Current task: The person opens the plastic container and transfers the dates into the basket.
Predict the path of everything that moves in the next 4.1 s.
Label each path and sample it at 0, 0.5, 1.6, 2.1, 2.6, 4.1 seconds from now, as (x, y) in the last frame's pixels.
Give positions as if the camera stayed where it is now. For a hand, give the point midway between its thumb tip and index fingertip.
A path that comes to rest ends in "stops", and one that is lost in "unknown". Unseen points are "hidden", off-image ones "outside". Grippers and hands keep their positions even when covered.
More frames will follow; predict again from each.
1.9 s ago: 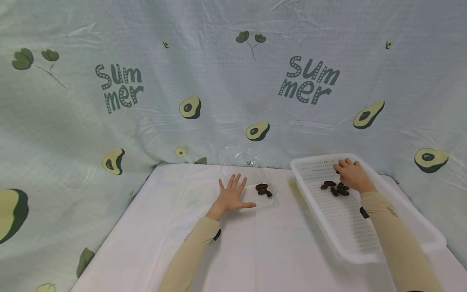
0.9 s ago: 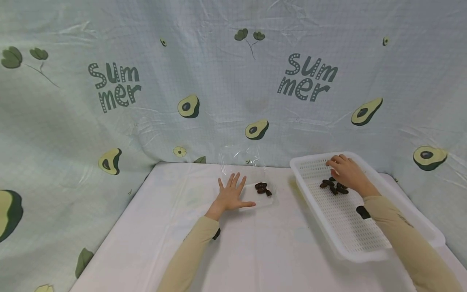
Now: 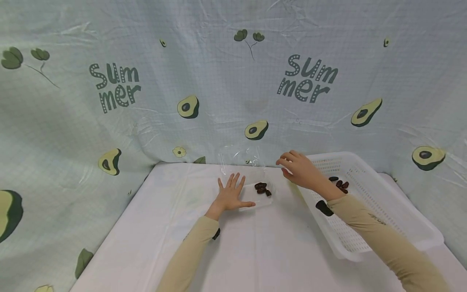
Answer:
dark brown date: (260, 186) (260, 186) (258, 186) (258, 187) (258, 187) (298, 175)
right hand: (276, 167) (258, 169) (257, 182) (256, 186) (254, 185) (296, 173)

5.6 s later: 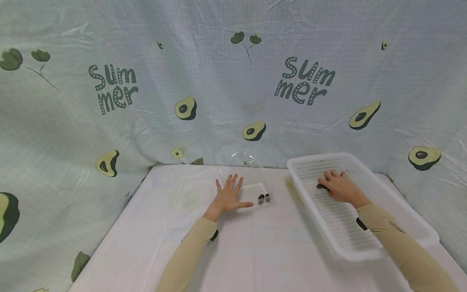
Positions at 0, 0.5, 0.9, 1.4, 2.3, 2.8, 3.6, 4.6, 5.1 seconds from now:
dark brown date: (261, 197) (261, 197) (261, 197) (261, 197) (261, 197) (261, 197) (260, 196) (274, 183) (307, 180)
right hand: (322, 186) (324, 185) (317, 178) (293, 170) (255, 191) (256, 198) (256, 195) (270, 181) (304, 179)

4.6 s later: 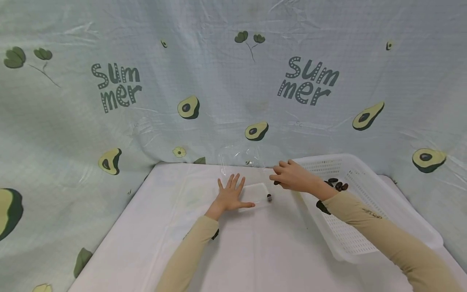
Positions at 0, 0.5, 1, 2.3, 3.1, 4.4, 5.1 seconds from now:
dark brown date: (277, 182) (310, 180) (340, 181) (344, 205) stops
right hand: (272, 181) (306, 180) (333, 182) (343, 194) (306, 178) (260, 193) (262, 198)

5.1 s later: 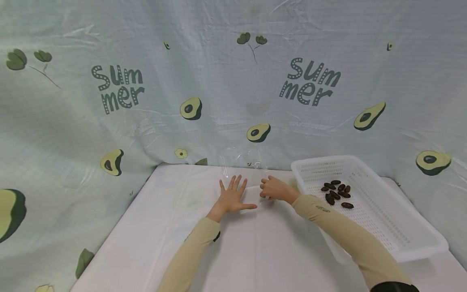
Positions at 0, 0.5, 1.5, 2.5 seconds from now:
dark brown date: (271, 199) (269, 198) (270, 189) (333, 182)
right hand: (265, 199) (265, 197) (264, 187) (325, 182)

